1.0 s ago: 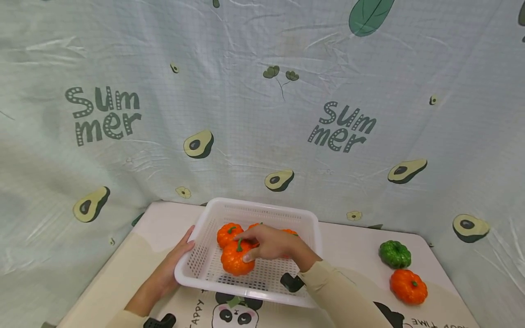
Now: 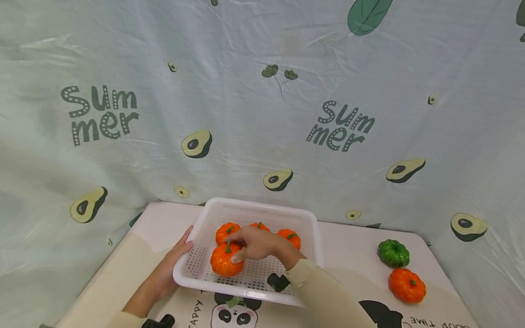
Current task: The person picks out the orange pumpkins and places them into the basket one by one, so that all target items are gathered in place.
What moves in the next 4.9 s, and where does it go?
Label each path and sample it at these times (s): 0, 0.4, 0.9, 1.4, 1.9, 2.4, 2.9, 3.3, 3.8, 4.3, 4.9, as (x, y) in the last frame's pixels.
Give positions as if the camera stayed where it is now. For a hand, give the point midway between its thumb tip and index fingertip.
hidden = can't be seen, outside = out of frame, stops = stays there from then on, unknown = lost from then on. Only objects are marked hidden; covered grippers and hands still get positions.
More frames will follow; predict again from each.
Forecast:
orange pumpkin: (227, 260) (226, 262) (225, 262) (227, 263) (226, 263) (224, 268) (222, 267) stops
right hand: (223, 253) (221, 255) (220, 255) (222, 255) (221, 257) (219, 261) (218, 260) (216, 261) (218, 262) (220, 259) (235, 244)

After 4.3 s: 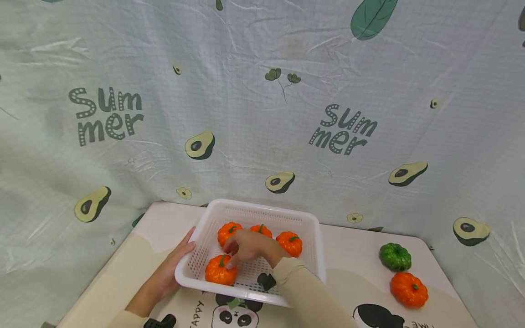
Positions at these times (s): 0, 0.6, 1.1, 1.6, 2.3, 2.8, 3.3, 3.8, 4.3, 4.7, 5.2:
orange pumpkin: (409, 290) (409, 290) (409, 290) (409, 290) (409, 290) (409, 290) (409, 290) (409, 290) (409, 286) (408, 285) (397, 281)
right hand: (222, 261) (237, 245) (264, 235) (292, 235) (327, 235) (347, 238) (376, 243) (399, 257) (401, 277) (399, 278) (387, 272)

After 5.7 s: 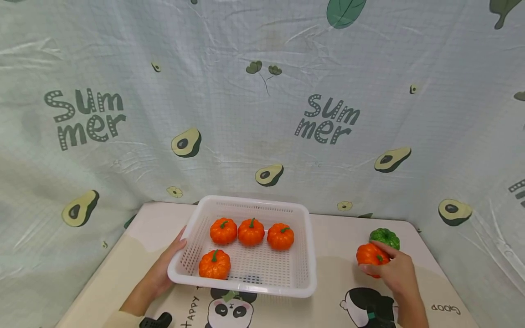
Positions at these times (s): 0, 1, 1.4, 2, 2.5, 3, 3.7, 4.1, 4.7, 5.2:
orange pumpkin: (372, 260) (344, 252) (334, 251) (320, 249) (304, 251) (289, 252) (269, 250) (260, 248) (254, 247) (250, 247)
right hand: (363, 252) (332, 249) (323, 247) (311, 246) (296, 250) (282, 255) (263, 256) (254, 253) (247, 251) (244, 250)

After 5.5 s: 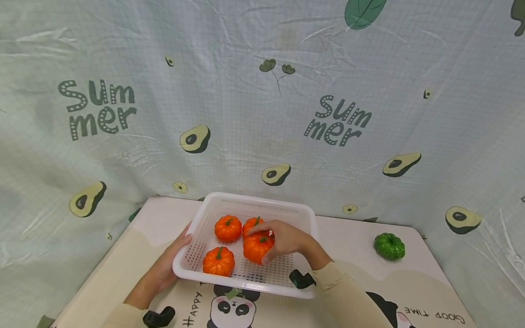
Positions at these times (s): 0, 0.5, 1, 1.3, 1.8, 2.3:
orange pumpkin: (259, 247) (258, 251) (257, 253) (256, 256) (256, 258) (255, 261)
right hand: (251, 250) (252, 251) (251, 252) (251, 255) (250, 257) (249, 260)

